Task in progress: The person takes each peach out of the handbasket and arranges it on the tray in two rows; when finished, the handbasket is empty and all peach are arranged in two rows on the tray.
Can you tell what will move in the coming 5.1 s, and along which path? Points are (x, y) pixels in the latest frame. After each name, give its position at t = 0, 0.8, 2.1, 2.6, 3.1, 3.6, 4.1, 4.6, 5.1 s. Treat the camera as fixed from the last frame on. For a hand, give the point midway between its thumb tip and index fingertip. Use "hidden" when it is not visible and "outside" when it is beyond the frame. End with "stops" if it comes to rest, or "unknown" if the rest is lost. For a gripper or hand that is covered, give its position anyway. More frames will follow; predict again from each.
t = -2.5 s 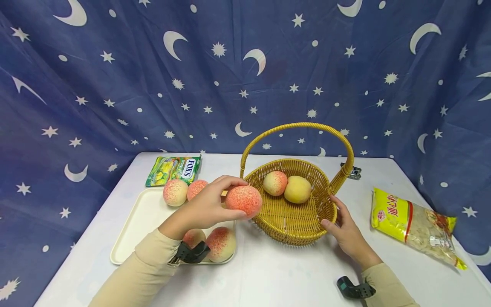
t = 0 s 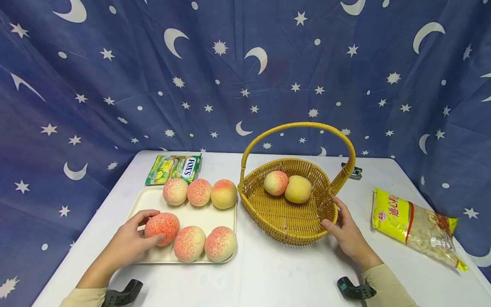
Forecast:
red speckled peach: (162, 229) (161, 238) (157, 244) stops
left hand: (162, 224) (162, 233) (159, 238) (161, 229) (180, 221) (217, 221) (246, 213) (280, 198) (299, 186)

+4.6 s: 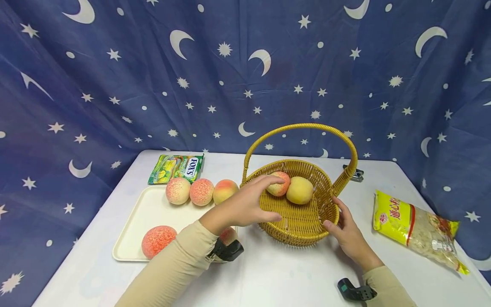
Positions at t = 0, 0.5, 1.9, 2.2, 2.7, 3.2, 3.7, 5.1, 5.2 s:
yellow-orange peach: (299, 190) (299, 190) (301, 193) (301, 194) (302, 195) (303, 193) (307, 197) (310, 203) (309, 202)
left hand: (282, 199) (301, 186) (305, 191) (305, 193) (306, 194) (307, 191) (310, 196) (312, 201) (313, 201)

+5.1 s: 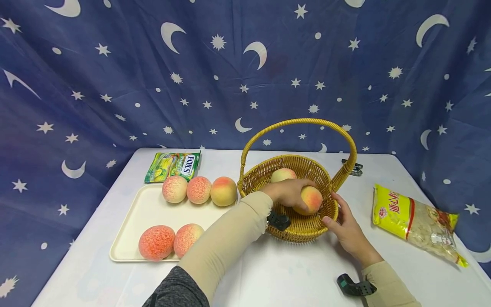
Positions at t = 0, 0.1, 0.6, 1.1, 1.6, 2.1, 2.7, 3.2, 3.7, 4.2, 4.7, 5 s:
yellow-orange peach: (308, 200) (308, 198) (309, 196) (303, 193) (305, 200) (295, 209) (263, 211) (225, 198) (192, 190) (163, 185) (150, 184) (146, 186)
left hand: (311, 198) (311, 197) (311, 193) (306, 190) (309, 196) (299, 206) (267, 207) (227, 195) (193, 186) (162, 178) (150, 178) (146, 179)

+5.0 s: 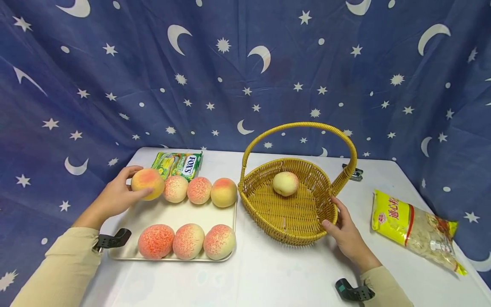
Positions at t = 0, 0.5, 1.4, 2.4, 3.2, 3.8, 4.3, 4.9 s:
left hand: (147, 178) (146, 177) (149, 182) (148, 184) (167, 169) (219, 185) (273, 199) (305, 190)

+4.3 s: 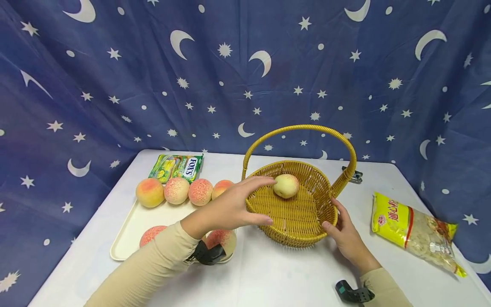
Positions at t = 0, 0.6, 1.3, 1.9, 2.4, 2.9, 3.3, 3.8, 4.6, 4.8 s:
cream and pink peach: (286, 186) (286, 186) (287, 186) (287, 186) (287, 186) (287, 187) (286, 193) (286, 195) (301, 196) (301, 198)
left hand: (273, 200) (305, 192) (298, 176) (296, 174) (295, 174) (295, 177) (295, 184) (295, 189) (309, 192) (308, 195)

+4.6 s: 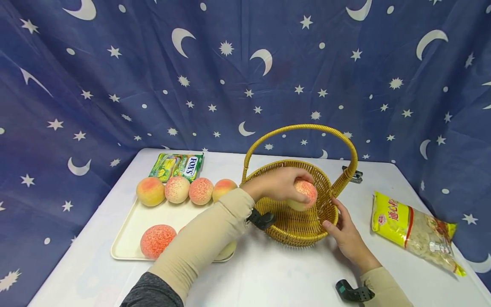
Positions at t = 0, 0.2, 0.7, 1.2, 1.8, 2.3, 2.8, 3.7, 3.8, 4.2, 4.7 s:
cream and pink peach: (302, 195) (302, 197) (287, 199) (247, 198) (193, 195) (169, 196) (150, 205) (135, 221) (134, 222) (132, 229) (130, 234)
left hand: (310, 192) (309, 195) (294, 195) (252, 194) (196, 190) (171, 189) (152, 196) (137, 213) (136, 215) (134, 221) (136, 225)

